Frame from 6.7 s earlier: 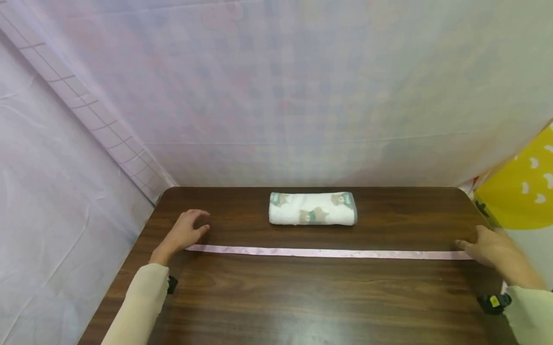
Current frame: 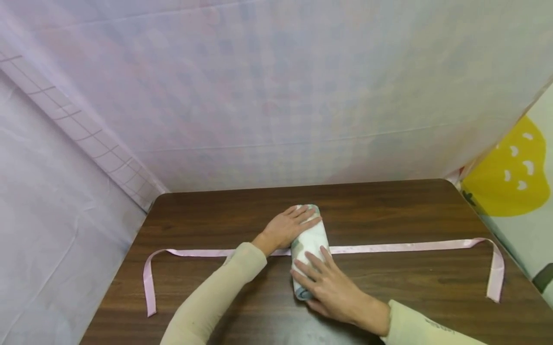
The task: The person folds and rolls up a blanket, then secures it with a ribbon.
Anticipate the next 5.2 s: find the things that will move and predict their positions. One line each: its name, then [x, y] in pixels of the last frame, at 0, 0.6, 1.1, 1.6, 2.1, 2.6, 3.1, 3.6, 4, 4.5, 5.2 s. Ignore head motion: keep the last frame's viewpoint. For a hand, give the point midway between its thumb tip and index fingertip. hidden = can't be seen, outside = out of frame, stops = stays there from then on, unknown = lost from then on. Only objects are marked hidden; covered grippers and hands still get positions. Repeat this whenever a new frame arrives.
right hand: [306, 284] [307, 289] [306, 290] [306, 291] [350, 242] [410, 235] [413, 241] [413, 234] [409, 226] [411, 229] unknown

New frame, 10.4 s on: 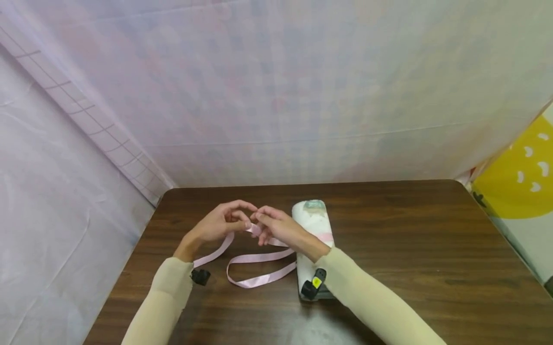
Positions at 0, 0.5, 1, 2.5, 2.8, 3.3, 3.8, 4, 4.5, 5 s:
pink satin ribbon: [324, 238] [304, 242] [313, 240] stops
left hand: [262, 217] [268, 222] [271, 240] [271, 248] [271, 249] [271, 248] [283, 244] [289, 246] [287, 248] [283, 248]
right hand: [262, 217] [278, 211] [294, 208] [414, 232] [418, 243] [429, 246] [405, 240] [386, 238] [349, 234] [329, 232]

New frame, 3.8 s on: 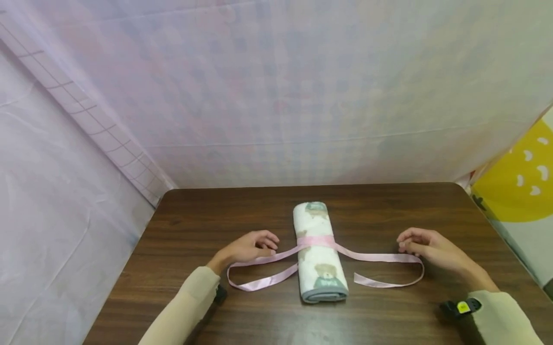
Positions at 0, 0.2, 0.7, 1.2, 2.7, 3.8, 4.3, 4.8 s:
right hand: [405, 242] [387, 240] [350, 236] [330, 234] [327, 238] [329, 240] [327, 230] [332, 225]

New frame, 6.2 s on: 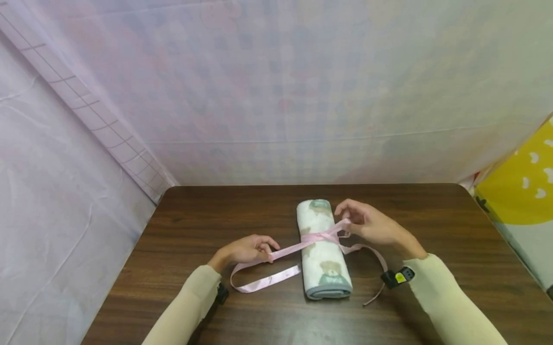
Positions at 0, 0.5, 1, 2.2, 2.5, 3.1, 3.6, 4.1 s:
right hand: [345, 222] [348, 220] [355, 219] [375, 217] [379, 212] [386, 200] [392, 202] unknown

